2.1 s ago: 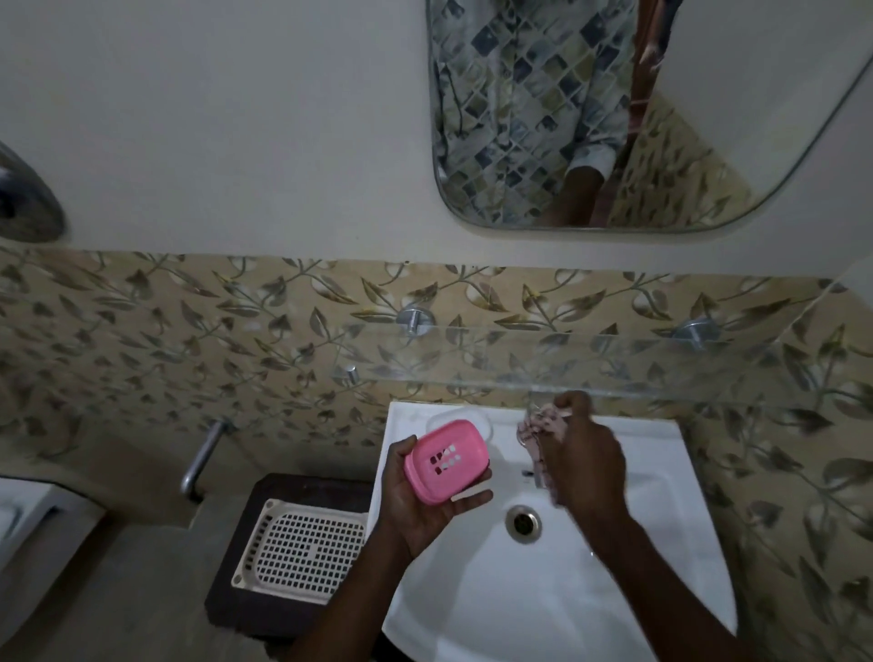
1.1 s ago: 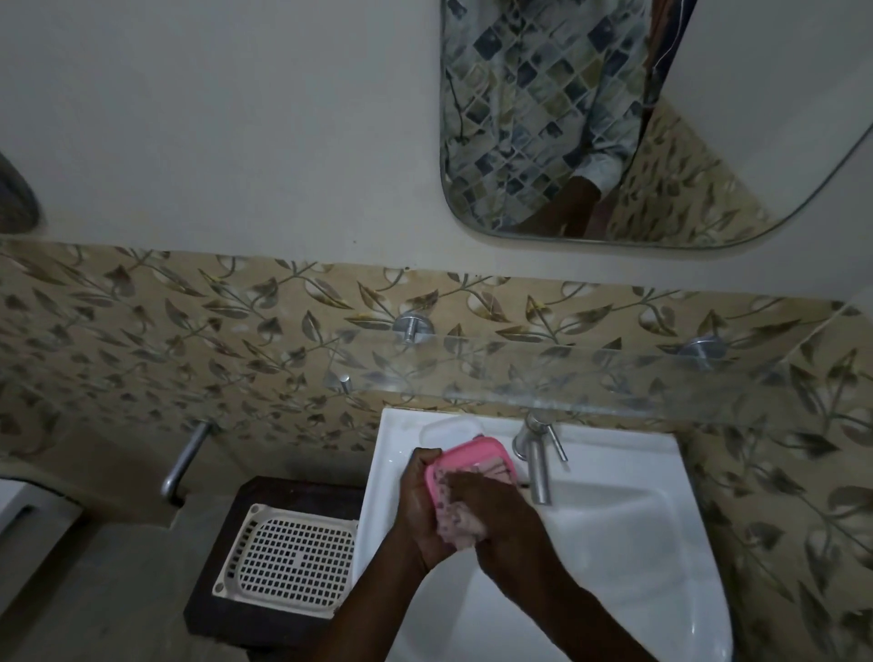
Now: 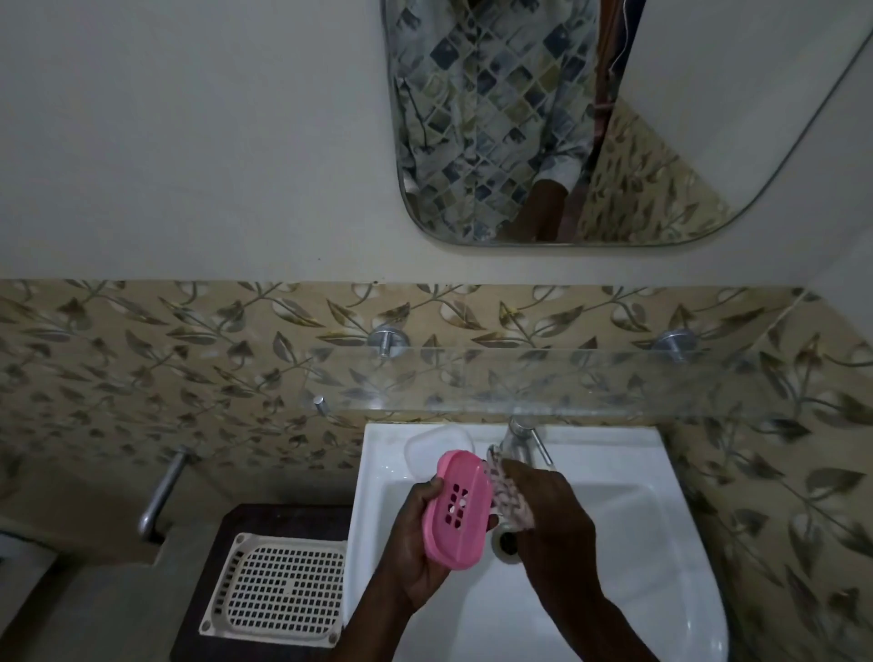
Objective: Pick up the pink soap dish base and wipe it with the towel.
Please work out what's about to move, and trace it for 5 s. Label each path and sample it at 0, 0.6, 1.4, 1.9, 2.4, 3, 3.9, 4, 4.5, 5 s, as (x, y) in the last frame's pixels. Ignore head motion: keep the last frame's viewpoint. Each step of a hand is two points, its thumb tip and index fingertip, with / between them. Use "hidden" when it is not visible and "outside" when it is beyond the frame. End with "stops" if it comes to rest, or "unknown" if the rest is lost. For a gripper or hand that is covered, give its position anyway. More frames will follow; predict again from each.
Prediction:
pink soap dish base: (458, 509) (445, 504) (457, 493) (455, 489) (458, 476) (459, 471) (442, 474) (449, 478) (455, 460) (454, 481)
checked towel: (507, 494) (479, 486) (473, 463) (466, 481) (464, 458) (476, 523) (538, 469) (534, 478) (474, 519) (467, 533)
left hand: (457, 492)/(482, 482) (448, 484)/(455, 474) (464, 463)/(471, 460) (462, 461)/(473, 464) (441, 447)/(471, 446) (443, 440)/(467, 449) (425, 443)/(470, 449) (436, 450)/(473, 449) (443, 426)/(477, 441) (440, 446)/(456, 445)
right hand: (521, 512)/(513, 471) (484, 494)/(475, 486) (471, 477)/(468, 466) (472, 489)/(471, 463) (468, 456)/(465, 436) (477, 508)/(471, 515) (522, 457)/(521, 437) (517, 471)/(517, 450) (490, 510)/(468, 498) (474, 519)/(456, 521)

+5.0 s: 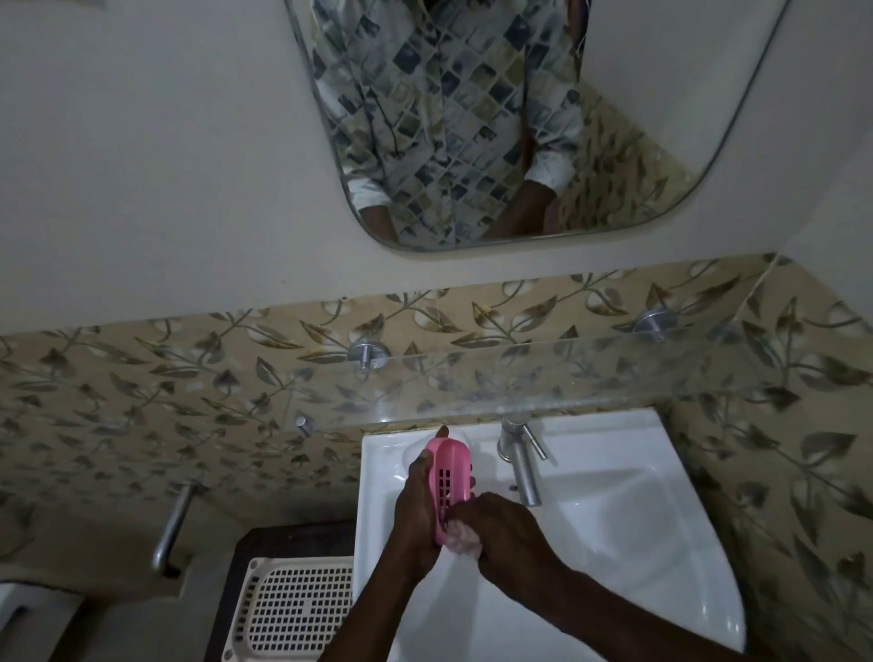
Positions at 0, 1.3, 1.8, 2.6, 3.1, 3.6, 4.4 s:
pink soap dish base: (449, 486) (444, 460) (451, 466) (456, 488) (455, 477) (460, 468) (459, 512)
checked towel: (462, 538) (474, 501) (487, 465) (472, 516) (480, 466) (486, 514) (479, 536)
left hand: (430, 453)/(449, 449) (436, 449)/(472, 456) (430, 448)/(455, 452) (451, 459)/(477, 474) (447, 457)/(476, 464) (458, 463)/(471, 456) (460, 479)/(489, 494)
right hand: (468, 523)/(451, 527) (463, 482)/(454, 470) (457, 492)/(465, 460) (480, 508)/(482, 517) (460, 465)/(460, 452) (466, 502)/(464, 486) (489, 528)/(475, 528)

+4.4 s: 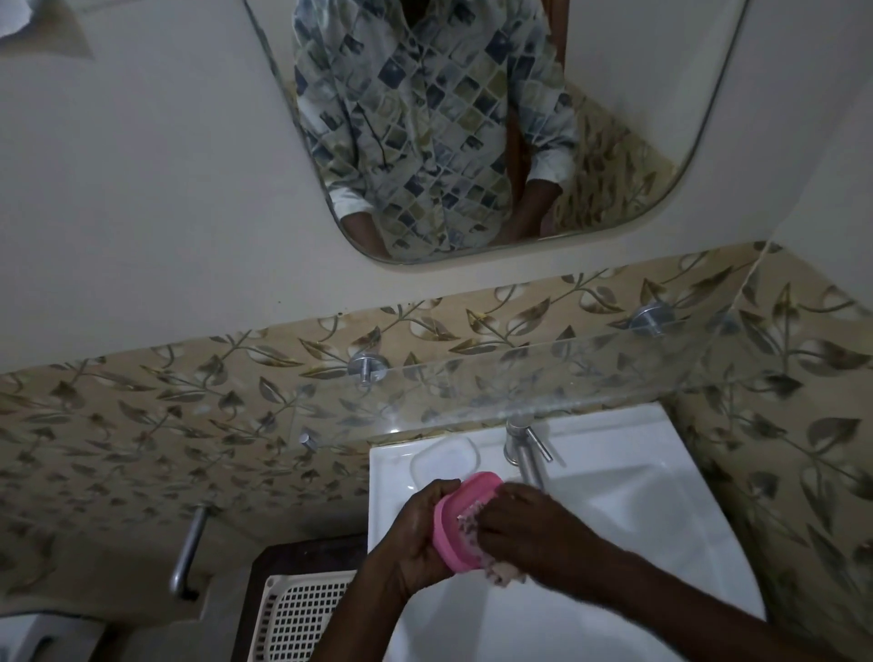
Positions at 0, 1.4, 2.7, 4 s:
pink soap dish base: (467, 520) (460, 492) (479, 495) (475, 497)
checked towel: (487, 543) (558, 479) (498, 479) (486, 464)
left hand: (465, 487)/(495, 501) (463, 496)/(453, 470) (480, 493)/(491, 488) (476, 485)/(484, 506)
right hand: (497, 535)/(483, 536) (553, 477)/(543, 446) (500, 480)/(484, 452) (491, 463)/(473, 442)

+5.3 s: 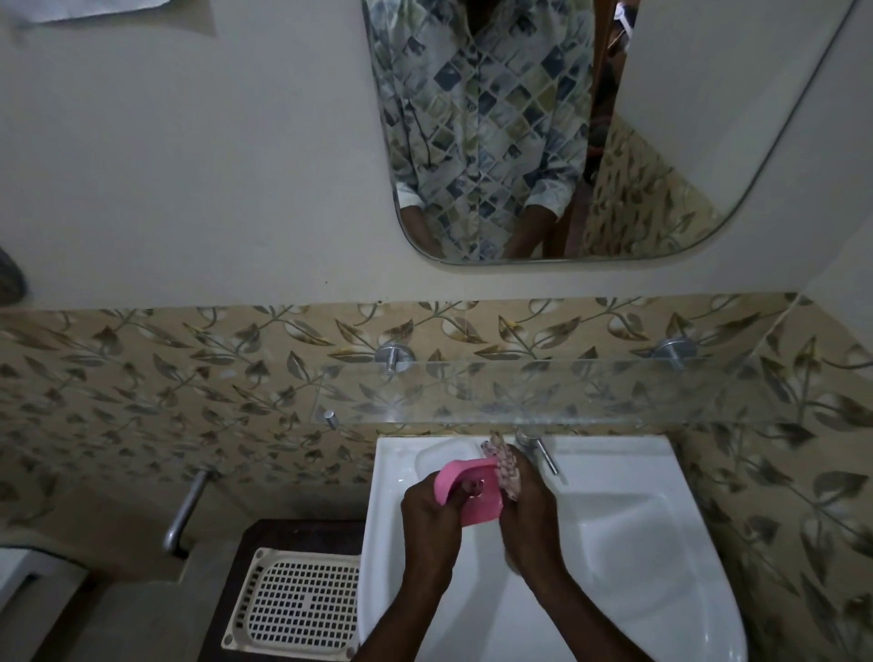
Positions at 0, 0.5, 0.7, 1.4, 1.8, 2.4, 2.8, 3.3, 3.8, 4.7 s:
pink soap dish base: (469, 490) (457, 474) (458, 476) (479, 492) (478, 501) (495, 502) (476, 488) (460, 504) (455, 502) (455, 529)
checked towel: (506, 468) (481, 523) (484, 521) (522, 473) (498, 480) (526, 465) (521, 541) (508, 477) (454, 470) (465, 497)
left hand: (466, 484)/(472, 476) (453, 478)/(448, 460) (455, 475)/(459, 469) (476, 495)/(483, 487) (475, 489)/(482, 483) (496, 484)/(490, 465) (477, 457)/(484, 458) (436, 463)/(474, 480) (435, 450)/(465, 461) (465, 460)/(491, 486)
right hand: (501, 484)/(495, 451) (495, 494)/(490, 479) (496, 490)/(494, 479) (514, 466)/(505, 456) (501, 493)/(490, 456) (520, 470)/(516, 463) (515, 515)/(515, 509) (509, 478)/(503, 452) (455, 485)/(438, 483) (481, 504)/(455, 477)

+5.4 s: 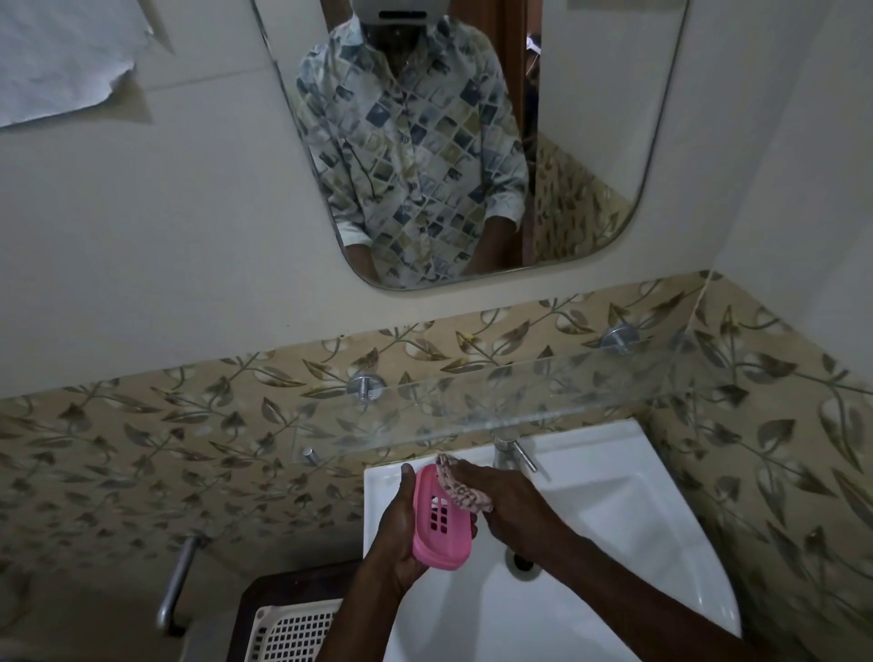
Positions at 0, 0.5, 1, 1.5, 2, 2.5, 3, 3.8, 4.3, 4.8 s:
pink soap dish base: (442, 516) (428, 493) (460, 498) (462, 513) (444, 501) (439, 506) (441, 512) (447, 517) (426, 495) (419, 483)
checked towel: (462, 487) (484, 528) (510, 517) (476, 472) (463, 522) (479, 510) (483, 499) (454, 484) (475, 506) (466, 505)
left hand: (410, 469)/(457, 491) (389, 464)/(439, 469) (433, 475)/(432, 479) (447, 473)/(470, 488) (427, 467)/(451, 480) (421, 482)/(449, 489) (419, 477)/(462, 497) (425, 476)/(451, 477) (417, 474)/(428, 471) (399, 472)/(405, 466)
right hand: (481, 498)/(453, 476) (488, 529)/(490, 543) (486, 523)/(491, 497) (470, 483)/(455, 467) (466, 515)/(448, 521) (504, 525)/(472, 483) (500, 495)/(470, 460) (464, 485)/(446, 473) (477, 494)/(472, 500) (470, 516)/(459, 523)

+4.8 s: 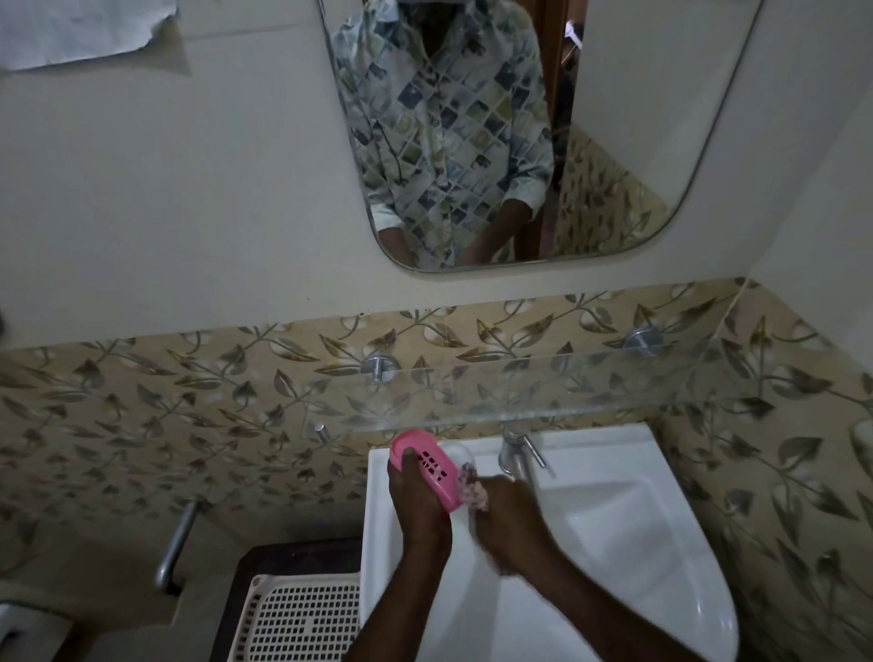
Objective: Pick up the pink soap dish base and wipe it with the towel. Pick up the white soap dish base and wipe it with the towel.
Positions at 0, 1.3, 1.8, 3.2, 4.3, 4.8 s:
pink soap dish base: (428, 468) (463, 509) (460, 505) (586, 456) stops
checked towel: (475, 494) (481, 461) hidden (469, 495) (527, 562) (536, 556)
white soap dish base: (452, 457) (452, 457) (452, 457) (452, 457) (443, 460) (445, 474)
left hand: (408, 456)/(414, 450) (450, 482)/(463, 489) (420, 477)/(455, 486) (457, 503)/(459, 480) (447, 492)/(415, 446) (455, 512)/(409, 454)
right hand: (478, 505)/(466, 512) (482, 494)/(487, 488) (493, 489)/(484, 478) (479, 506)/(474, 506) (516, 565)/(519, 541) (533, 558)/(531, 534)

